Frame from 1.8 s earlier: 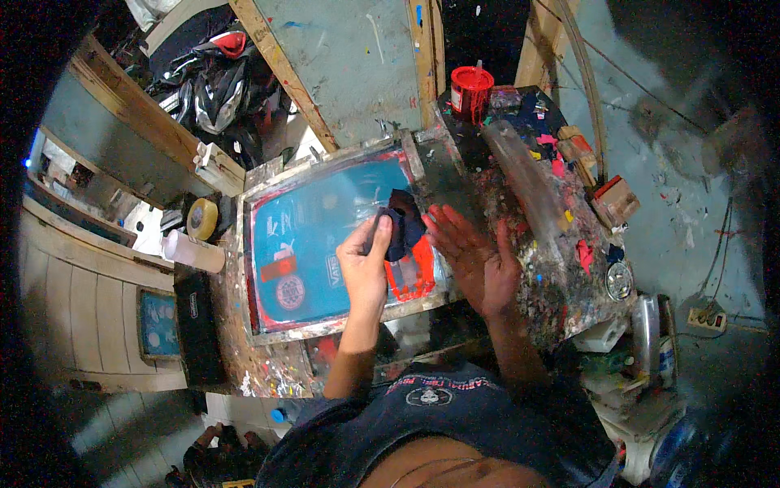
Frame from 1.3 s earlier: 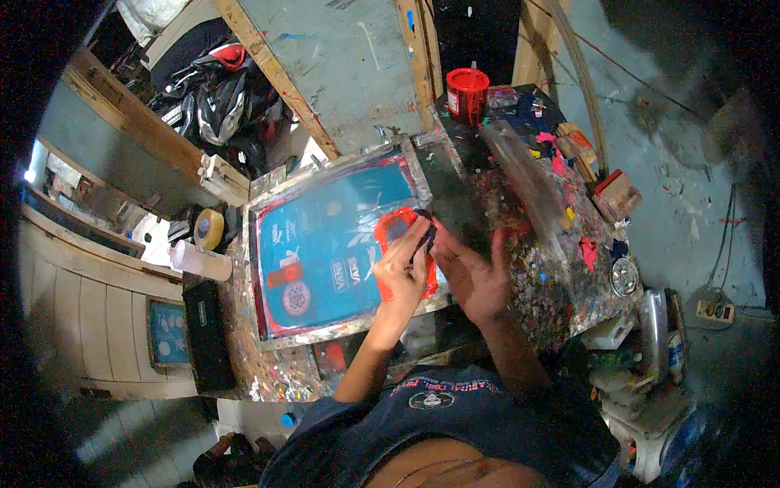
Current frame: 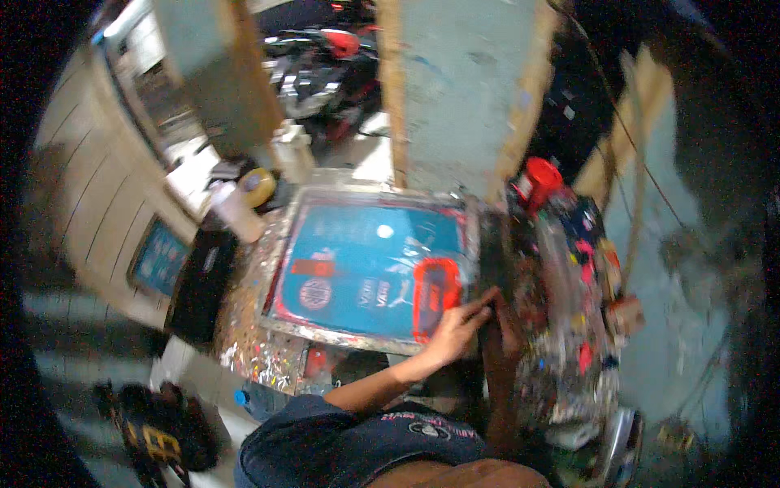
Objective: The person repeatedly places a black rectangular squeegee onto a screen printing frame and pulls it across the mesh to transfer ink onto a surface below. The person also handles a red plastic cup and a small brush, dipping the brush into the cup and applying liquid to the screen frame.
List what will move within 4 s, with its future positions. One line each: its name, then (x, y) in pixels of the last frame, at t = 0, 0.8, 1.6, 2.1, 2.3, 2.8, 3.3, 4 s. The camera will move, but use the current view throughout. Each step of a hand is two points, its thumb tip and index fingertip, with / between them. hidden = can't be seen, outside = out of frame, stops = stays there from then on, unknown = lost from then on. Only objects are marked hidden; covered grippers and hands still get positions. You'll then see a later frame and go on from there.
tape covered in red ink: (435, 296) (435, 296) (435, 296) (434, 296) (439, 303) (439, 303) (424, 314) (310, 329)
left hand: (486, 313)/(491, 291) (345, 321)/(342, 308) (362, 317)/(357, 305) (361, 315)/(356, 306) (361, 316)/(357, 307) (362, 314)/(357, 307) (360, 314)/(357, 306) (312, 316)/(314, 308)
right hand: (495, 337)/(502, 319) (491, 457)/(492, 461) (509, 442)/(512, 437) (416, 256)/(418, 242) (410, 262)/(426, 255) (437, 266)/(439, 264) (464, 310)/(459, 305) (431, 241)/(416, 224)

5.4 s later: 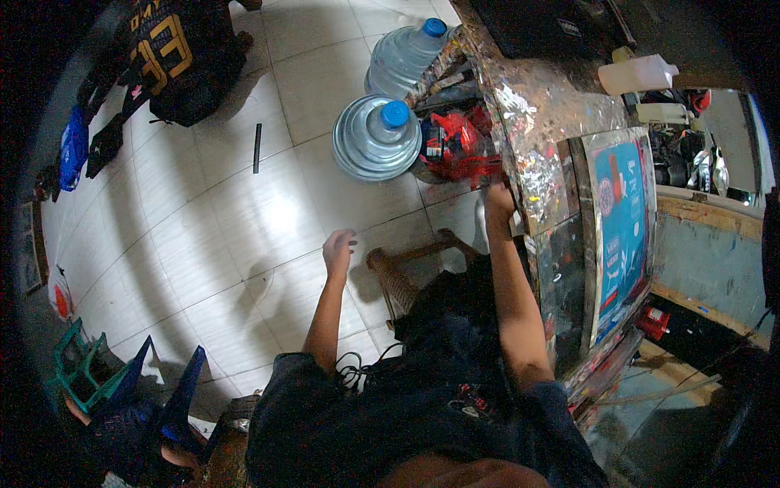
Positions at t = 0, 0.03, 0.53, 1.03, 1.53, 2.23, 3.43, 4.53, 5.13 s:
metal hinge clamp with wing screw: (650, 249) (650, 249) (650, 249) (650, 249) (650, 249) (633, 248) (648, 250) (648, 250) (639, 251)
left hand: (341, 231)/(344, 231) (343, 230)/(346, 230) (319, 261)/(323, 261) (381, 173)/(381, 172) (549, 165)/(555, 127) (557, 178)/(544, 135) (547, 177)/(547, 140) (557, 186)/(545, 149) (558, 178)/(555, 144)
right hand: (481, 175)/(484, 180) (482, 173)/(485, 178) (418, 132)/(424, 125) (469, 284)/(464, 269) (622, 291)/(623, 289) (628, 257)/(631, 264) (636, 190)/(631, 198) (642, 211)/(640, 200) (644, 259)/(641, 260)

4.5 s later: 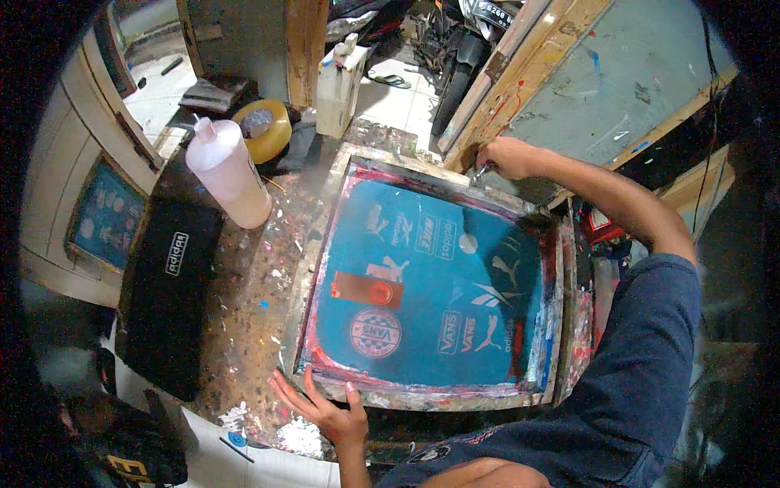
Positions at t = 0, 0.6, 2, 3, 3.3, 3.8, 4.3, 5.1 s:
screen printing frame with blue mesh: (433, 283) (433, 283) (433, 283) (442, 290) (459, 295) (462, 291) (456, 294) (453, 291)
metal hinge clamp with wing screw: (545, 207) (543, 196) (531, 195) (548, 201) stops
left hand: (347, 382)/(304, 370) (340, 373)/(301, 361) (327, 374)/(287, 364) (285, 318)/(259, 295) (307, 322)/(281, 298) (307, 320)/(283, 296) (299, 320)/(271, 300) (302, 315)/(276, 293)
right hand: (496, 173)/(482, 165) (556, 191)/(556, 192) (534, 192)/(528, 188) (530, 324)/(548, 305) (546, 321)/(563, 301) (545, 319)/(561, 300) (539, 318)/(557, 298) (535, 315)/(553, 295)

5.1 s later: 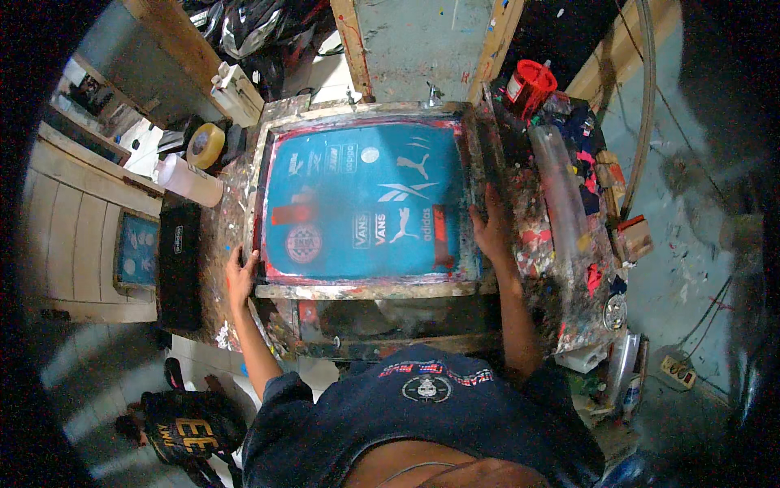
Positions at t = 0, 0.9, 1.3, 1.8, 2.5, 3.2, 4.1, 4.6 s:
left hand: (256, 251)/(244, 243) (253, 255)/(238, 247) (251, 255)/(239, 247) (253, 253)/(242, 240) (252, 256)/(241, 242) (271, 212)/(247, 191) (373, 116)/(353, 100) (374, 117)/(356, 96)
right hand: (471, 207)/(488, 182) (468, 207)/(485, 182) (468, 207)/(484, 184) (471, 208)/(486, 184) (468, 209)/(485, 185) (470, 210)/(485, 185) (365, 94)/(364, 100) (371, 107)/(377, 103)

